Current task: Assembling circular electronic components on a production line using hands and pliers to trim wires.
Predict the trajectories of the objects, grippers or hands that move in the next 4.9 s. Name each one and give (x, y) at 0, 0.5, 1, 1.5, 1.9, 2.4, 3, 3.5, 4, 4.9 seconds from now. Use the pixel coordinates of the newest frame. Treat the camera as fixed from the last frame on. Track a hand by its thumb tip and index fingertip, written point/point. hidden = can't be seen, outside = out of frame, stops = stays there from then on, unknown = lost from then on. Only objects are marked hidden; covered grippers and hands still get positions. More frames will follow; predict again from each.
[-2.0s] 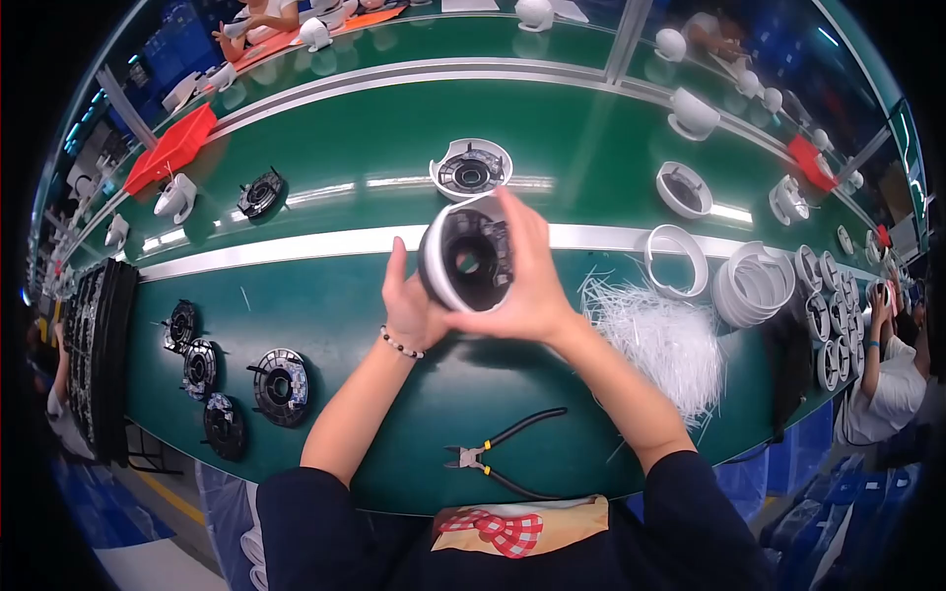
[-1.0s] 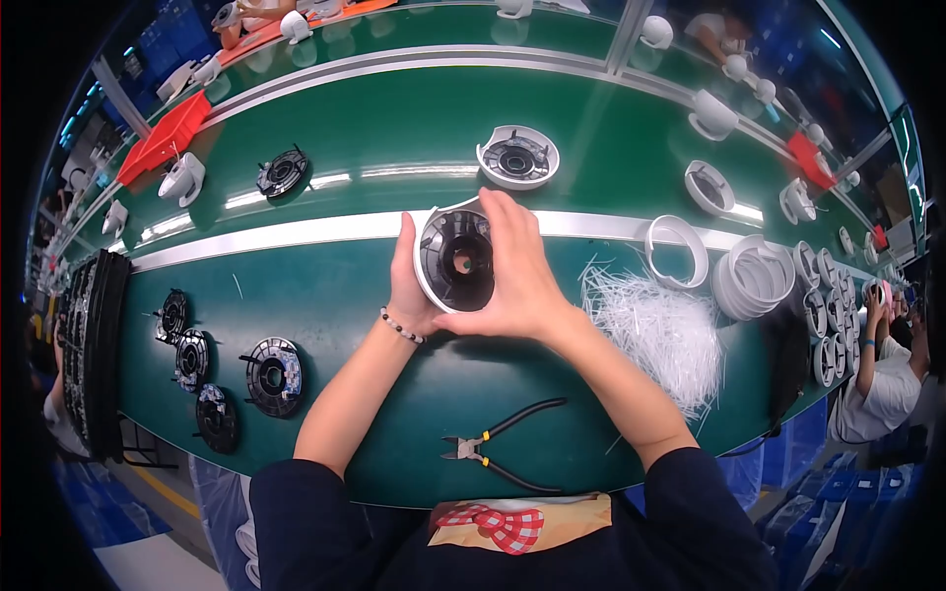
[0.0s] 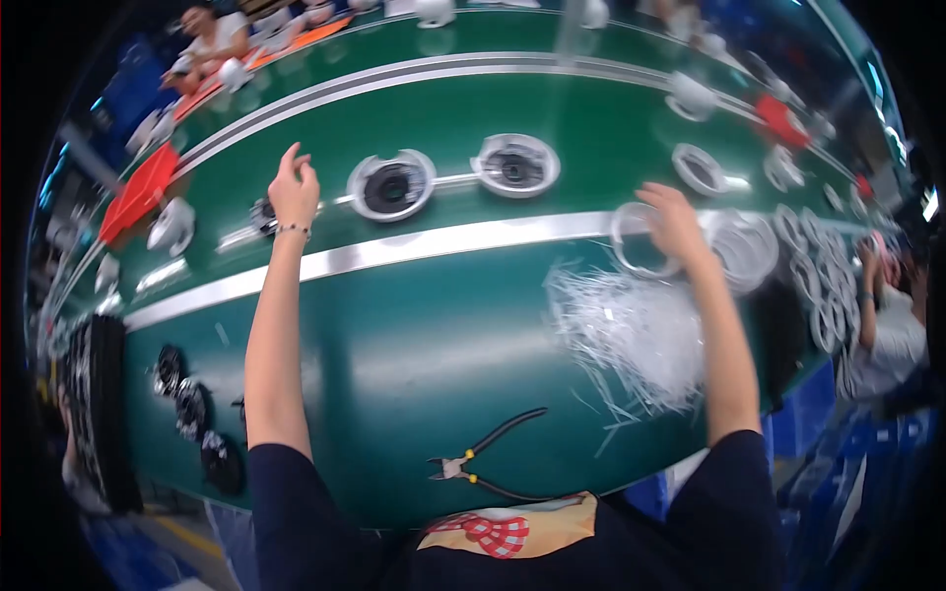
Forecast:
black circular component: (265, 216) (291, 208) (325, 150) (361, 168) (360, 180) (367, 191) (363, 204) (337, 234) (299, 236) (317, 243)
white plastic ring: (647, 238) (611, 194) (443, 205) (595, 232) (606, 205) (490, 334) (540, 446) (458, 294) (413, 325) (399, 223)
left hand: (305, 164)/(299, 145) (283, 196)/(266, 187) (292, 155)/(298, 142) (325, 173)/(326, 153) (327, 183)/(326, 161) (338, 190)/(337, 170) (333, 203)/(335, 184) (328, 234)/(328, 221) (305, 244)/(293, 220) (321, 253)/(326, 226)
right hand: (659, 220)/(643, 193) (652, 194)/(652, 173) (429, 231)/(433, 212) (574, 223)/(577, 216) (603, 206)/(597, 191) (465, 306)/(464, 295) (493, 405)/(482, 392) (504, 279)/(505, 256) (429, 375)/(425, 268) (370, 245)/(432, 191)

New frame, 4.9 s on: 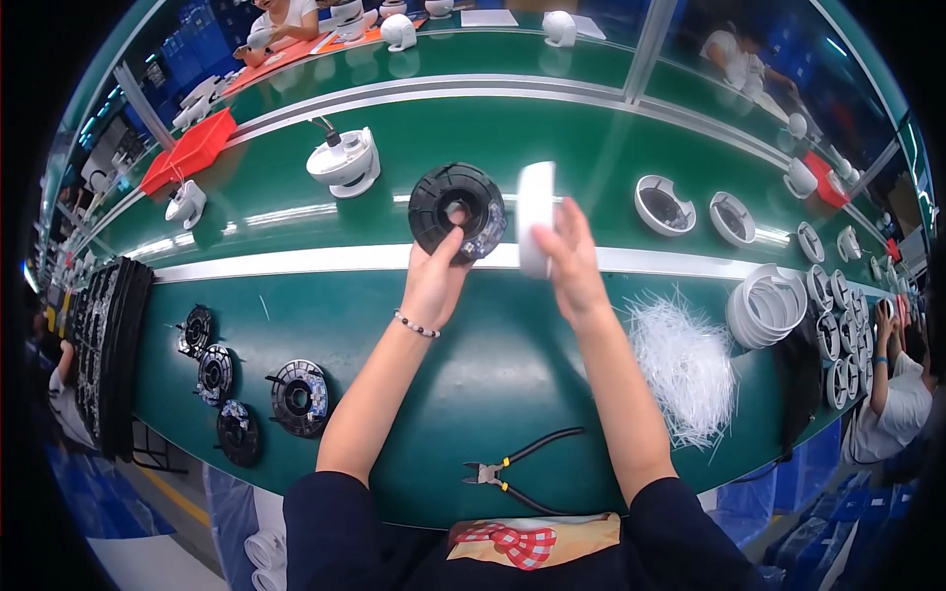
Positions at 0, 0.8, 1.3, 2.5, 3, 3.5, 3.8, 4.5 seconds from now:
black circular component: (457, 213) (472, 263) (478, 261) (623, 222) stops
white plastic ring: (537, 220) (479, 255) (475, 257) (624, 221) stops
white housing with wires: (344, 163) (344, 163) (344, 163) (436, 156) (466, 167) (495, 270) (522, 278) (541, 272)
black and yellow cutting pliers: (516, 473) (516, 473) (516, 473) (519, 477) (627, 419) (580, 283) (595, 285) (625, 316)
left hand: (456, 224)/(460, 202) (433, 234)/(472, 227) (418, 225)/(485, 220) (457, 153)/(442, 166) (458, 192)/(468, 184) (461, 312)/(454, 246) (483, 317)/(478, 247) (515, 311)/(509, 259)
right hand: (531, 229)/(563, 202) (459, 313)/(525, 206) (462, 314)/(518, 206) (549, 517)/(542, 452) (639, 474)/(620, 409) (618, 348)/(626, 267) (630, 342)/(637, 268) (654, 367)/(660, 303)

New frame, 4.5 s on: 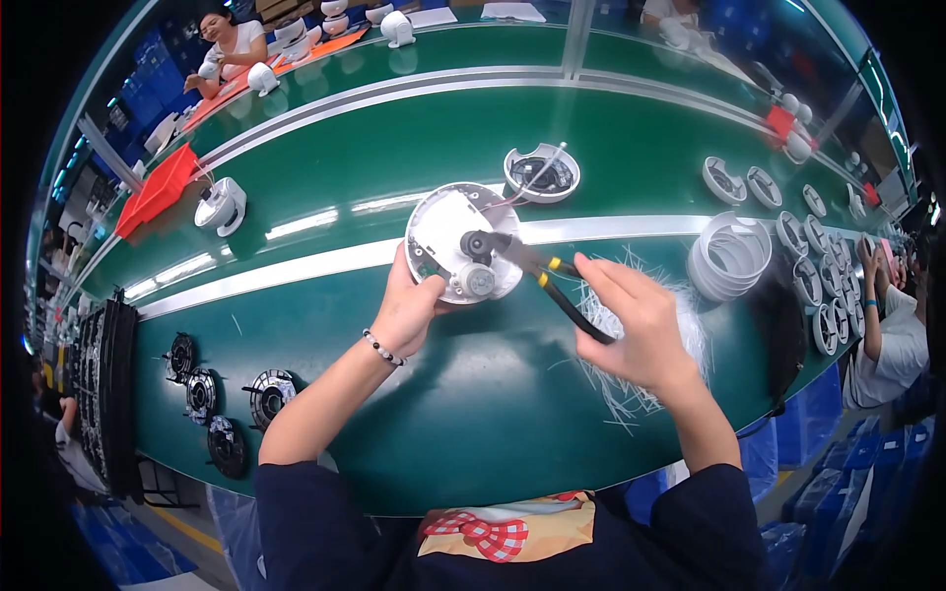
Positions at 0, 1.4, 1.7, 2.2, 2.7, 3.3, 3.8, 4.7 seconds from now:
white housing with wires: (463, 242) (607, 147) stops
white housing with wires: (220, 205) (220, 205) (220, 205) (247, 189) (257, 178) (246, 163) (287, 195) (428, 311)
black and yellow cutting pliers: (556, 276) (494, 424) (543, 404) (512, 417) (497, 408) (498, 394) (433, 294) (503, 277)
left hand: (447, 285)/(438, 235) (359, 531)/(348, 527) (520, 402)/(521, 402) (251, 196)/(236, 213) (277, 190)/(272, 183) (291, 194)/(278, 162) (360, 224)/(353, 172) (416, 339)/(406, 284)
right hand: (591, 325)/(583, 257) (520, 458)/(494, 394) (544, 448)/(545, 378) (548, 459)/(503, 403) (547, 439)/(492, 403) (516, 429)/(504, 397) (452, 363)/(436, 270) (550, 321)/(528, 255)

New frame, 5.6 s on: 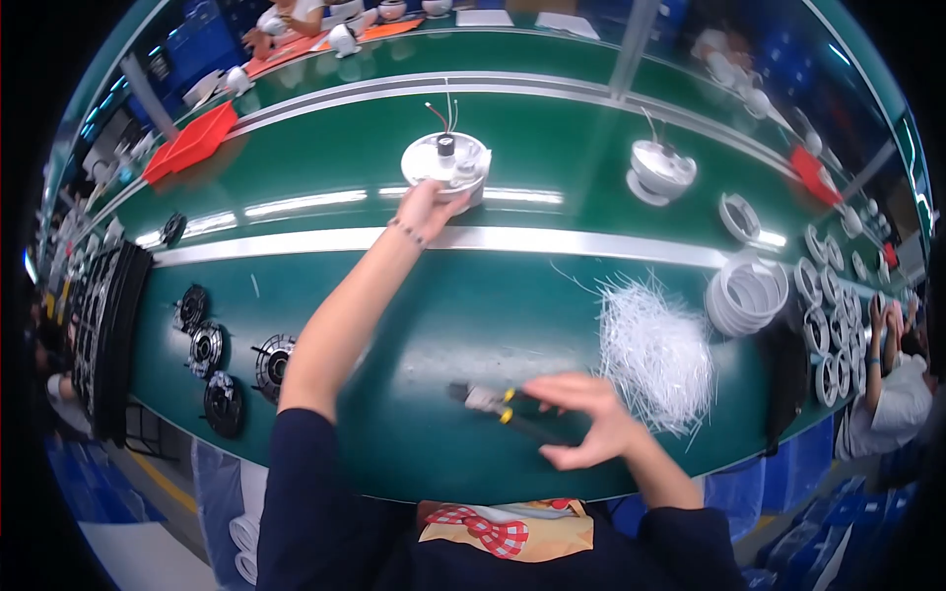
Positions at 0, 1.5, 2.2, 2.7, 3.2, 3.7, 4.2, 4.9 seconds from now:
white housing with wires: (445, 168) (626, 166) stops
black and yellow cutting pliers: (516, 409) (453, 430) stops
black circular component: (275, 366) (406, 257) (377, 249) (391, 246) (396, 245) (411, 253) (389, 270) (382, 264)
white plastic ring: (751, 288) (578, 256) (376, 290) (376, 302) (411, 278) (406, 240) (380, 226) (384, 243)
left hand: (443, 183)/(452, 176) (384, 263)/(387, 251) (377, 274)/(367, 242) (377, 277)/(372, 300) (401, 229)/(399, 204) (415, 272)/(419, 240) (373, 250)/(418, 239) (375, 249)/(426, 242)
right hand: (552, 448)/(530, 388) (617, 333)/(640, 317) (413, 342)/(431, 250) (422, 347)/(420, 261) (449, 321)/(476, 243) (437, 259)/(484, 227) (438, 277)/(485, 206) (405, 295)/(470, 225)

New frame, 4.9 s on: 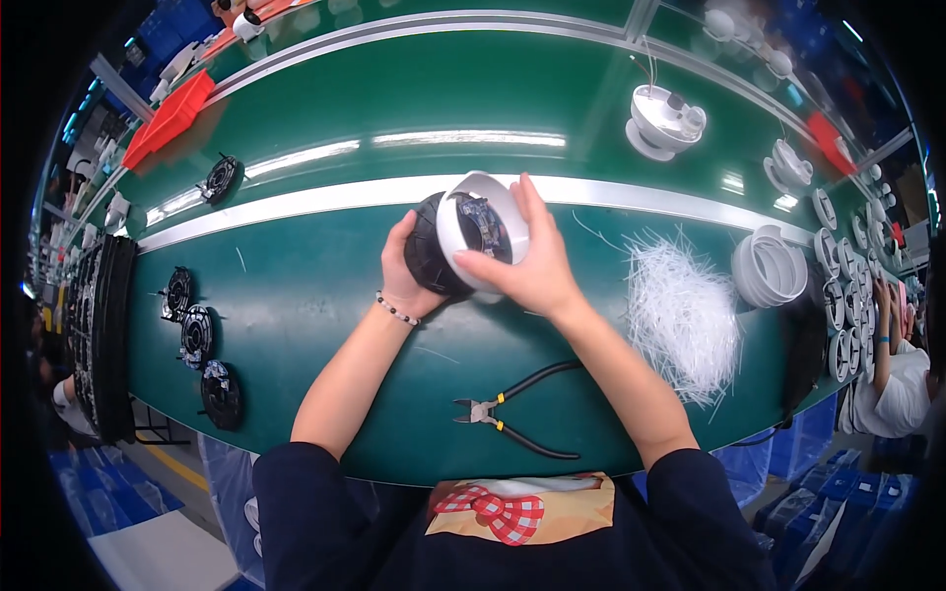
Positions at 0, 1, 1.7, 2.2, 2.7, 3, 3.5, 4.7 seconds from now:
black circular component: (451, 245) (461, 237) (502, 226) (477, 99) (358, 130) stops
white plastic ring: (483, 233) (461, 237) (482, 230) (493, 90) (356, 128) stops
black circular component: (220, 180) (220, 180) (220, 180) (220, 180) (252, 171) (275, 167) (326, 184) (455, 229)
white plastic ring: hidden (776, 263) (776, 263) (773, 260) (688, 207) (492, 278) (508, 268) (456, 218)
left hand: (411, 206)/(471, 195) (400, 212)/(475, 202) (418, 199)/(465, 198) (400, 107)/(409, 104) (255, 156)/(240, 159) (293, 158)/(280, 150) (342, 159)/(327, 140) (401, 187)/(467, 183)
right hand: (455, 263)/(526, 176) (440, 292)/(505, 182) (435, 287)/(498, 176) (738, 261)/(752, 261) (686, 260)/(687, 260) (523, 335)/(516, 314) (495, 328)/(500, 210) (449, 281)/(500, 152)

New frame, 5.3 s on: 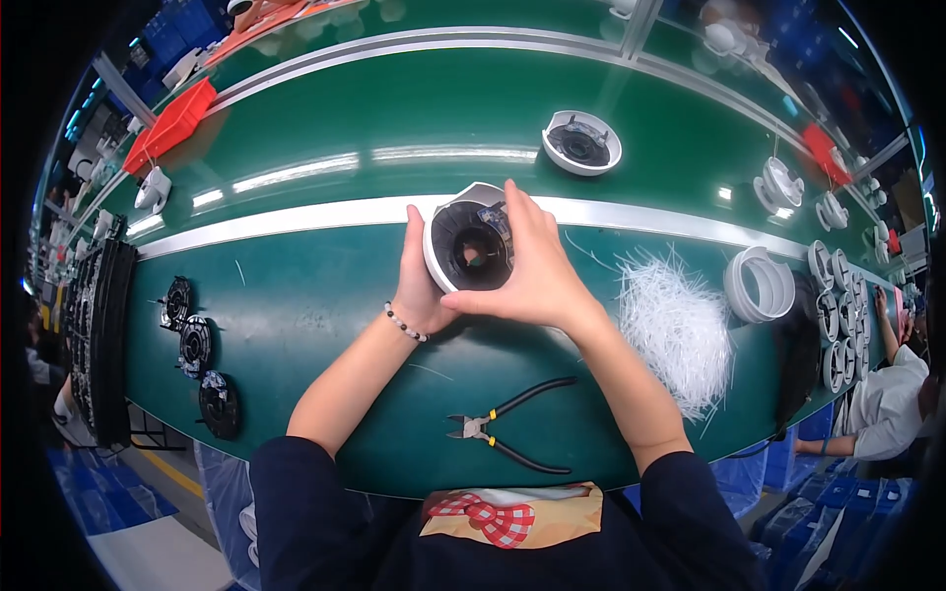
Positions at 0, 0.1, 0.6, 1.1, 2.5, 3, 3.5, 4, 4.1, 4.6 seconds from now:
black circular component: (475, 248) (473, 243) (462, 243) (483, 156) (472, 124) stops
white plastic ring: (471, 241) (470, 239) (458, 238) (484, 154) (472, 122) stops
stack of white rings: (760, 285) (760, 285) (760, 285) (760, 285) (622, 207) (441, 260) (412, 257) stops
left hand: (406, 204)/(488, 205) (403, 207)/(484, 205) (419, 203)/(473, 195) (438, 133)/(462, 129) (202, 353)/(192, 323) (236, 422)/(216, 399) (369, 392)/(368, 361) (368, 348)/(379, 321) (354, 353)/(361, 326) (388, 407)/(388, 354)
right hand: (456, 305)/(516, 187) (450, 300)/(517, 189) (452, 306)/(508, 177) (546, 224)/(617, 142) (658, 221)/(648, 199) (478, 270)/(494, 245) (613, 293)/(621, 286) (464, 361)/(467, 353) (499, 344)/(502, 337) (579, 313)/(582, 297)

